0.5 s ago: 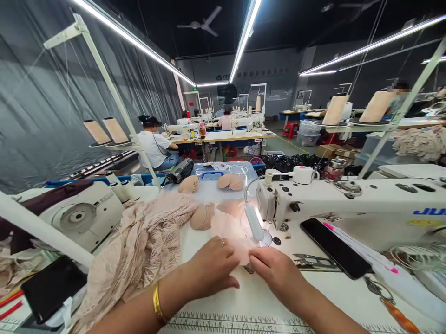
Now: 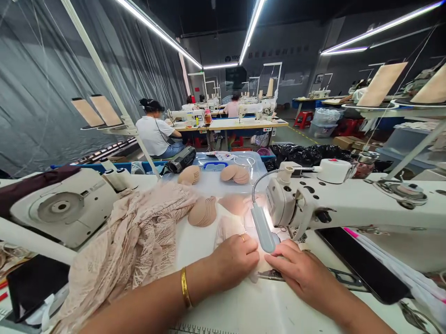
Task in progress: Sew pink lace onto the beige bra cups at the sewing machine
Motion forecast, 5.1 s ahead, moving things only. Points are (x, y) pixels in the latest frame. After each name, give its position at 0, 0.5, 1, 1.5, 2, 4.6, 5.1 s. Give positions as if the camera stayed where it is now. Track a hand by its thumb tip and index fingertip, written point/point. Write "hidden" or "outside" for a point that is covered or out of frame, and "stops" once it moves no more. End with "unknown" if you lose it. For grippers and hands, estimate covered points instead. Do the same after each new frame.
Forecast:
pink lace piece: (236, 234) (234, 235) (239, 231) (240, 225) (241, 224) (258, 333) (265, 333)
beige bra cup: (247, 246) (249, 242) (251, 235) (251, 228) (252, 226) (255, 331) (262, 332)
left hand: (251, 258)/(248, 265) (259, 263)/(258, 263) (262, 260)/(254, 258) (263, 257)/(258, 253) (259, 250)/(257, 253) (239, 294)/(244, 279) (250, 297)/(258, 286)
right hand: (282, 263)/(266, 262) (286, 264)/(268, 261) (283, 260)/(269, 260) (282, 259)/(278, 265) (286, 262)/(268, 253) unknown

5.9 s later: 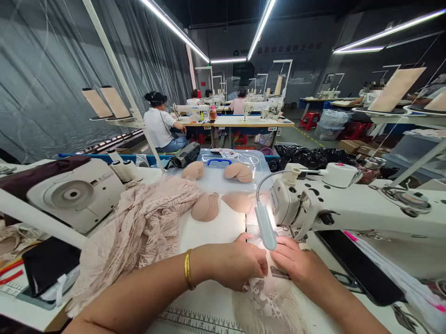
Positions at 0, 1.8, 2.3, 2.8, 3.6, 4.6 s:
pink lace piece: (268, 297) (275, 276) (274, 275) (274, 261) (266, 252) (275, 252)
beige bra cup: (266, 271) (270, 259) (272, 259) (273, 251) (266, 255) (264, 261)
black-handled scissors: (343, 280) (343, 280) (343, 280) (343, 280) (343, 280) (311, 274)
left hand: (246, 288)/(250, 293) (256, 258)/(252, 258) (250, 255)/(252, 257) (253, 244)/(254, 247) (260, 265)/(260, 248) (248, 256)/(252, 260)

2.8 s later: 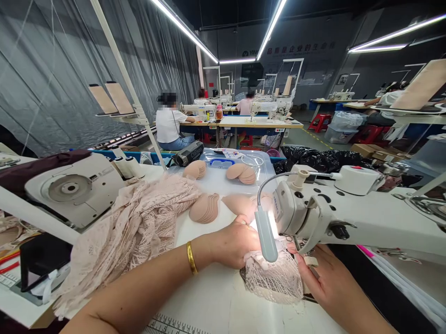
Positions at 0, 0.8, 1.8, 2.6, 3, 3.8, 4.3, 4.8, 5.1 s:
pink lace piece: (274, 274) (266, 263) (276, 263) (266, 264) (270, 267) (273, 267) stops
beige bra cup: (273, 263) (265, 266) (263, 273) (268, 267) (272, 270) (276, 271) stops
black-handled scissors: (352, 304) (352, 304) (316, 293) (365, 306) (365, 306) hidden hidden hidden hidden
left hand: (251, 252)/(253, 256) (258, 277)/(259, 257) (245, 266)/(250, 271) (245, 252)/(256, 260) (246, 251)/(251, 258) (247, 253)/(256, 260) (247, 253)/(255, 259) (247, 253)/(252, 260) (249, 253)/(259, 261)
right hand: (303, 258)/(299, 265) (285, 265)/(271, 266) (297, 286)/(298, 298) (285, 262)/(279, 261) (288, 262)/(282, 263) (294, 253)/(287, 246) (293, 255)/(288, 254) (294, 253)/(286, 249) (295, 252)/(286, 248)

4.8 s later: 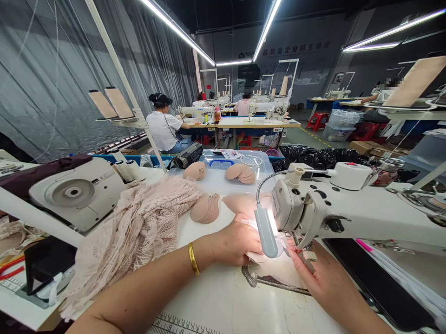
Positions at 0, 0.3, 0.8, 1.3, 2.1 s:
pink lace piece: (275, 264) (276, 263) (277, 263) (277, 261) (272, 255)
beige bra cup: (278, 269) (279, 268) (279, 267) (279, 265) (271, 255)
left hand: (248, 251)/(254, 257) (251, 251)/(261, 258) (253, 251)/(260, 258) (248, 252)/(254, 258) (260, 275)/(253, 273)
right hand: (294, 250)/(286, 246) (295, 248)/(287, 245) (298, 250)/(288, 245) (296, 255)/(293, 255) (286, 276)/(282, 287)

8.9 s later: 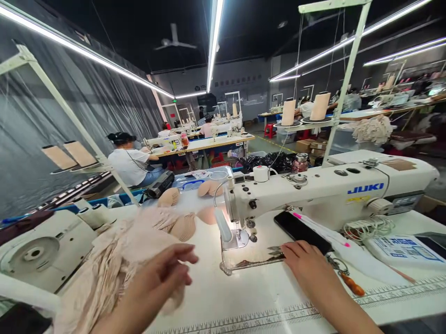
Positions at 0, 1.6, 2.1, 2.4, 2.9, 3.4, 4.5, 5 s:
pink lace piece: (150, 249) (221, 249) (223, 302) (225, 298) (223, 332) (219, 291) (224, 296) (221, 306)
beige bra cup: hidden hidden hidden hidden hidden (210, 218) (210, 273) (216, 310)
left hand: (203, 278)/(201, 256) (202, 251)/(210, 249) (207, 275)/(209, 270) (209, 266)/(210, 272) (209, 281)/(213, 286) (212, 226)/(213, 219) (201, 266)/(201, 262) (229, 312)/(231, 268)

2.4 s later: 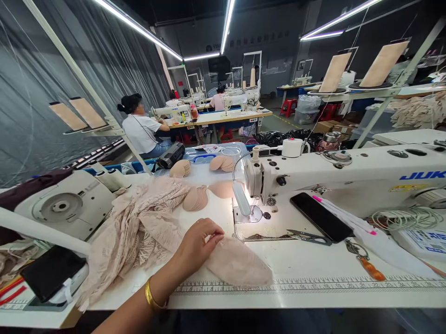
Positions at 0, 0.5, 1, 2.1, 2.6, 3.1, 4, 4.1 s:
pink lace piece: (236, 263) (237, 291) (230, 256) (235, 261) (233, 269) (226, 223) (226, 219) (226, 219)
beige bra cup: hidden hidden (221, 192) (223, 241) (229, 272) (230, 229) (237, 221) (237, 221)
left hand: (221, 235)/(222, 239) (224, 248)/(227, 252) (223, 199)/(224, 192) (215, 234)/(213, 230) (244, 276)/(244, 239) (229, 245)/(222, 248) (243, 231)/(243, 233) (245, 231)/(244, 234)

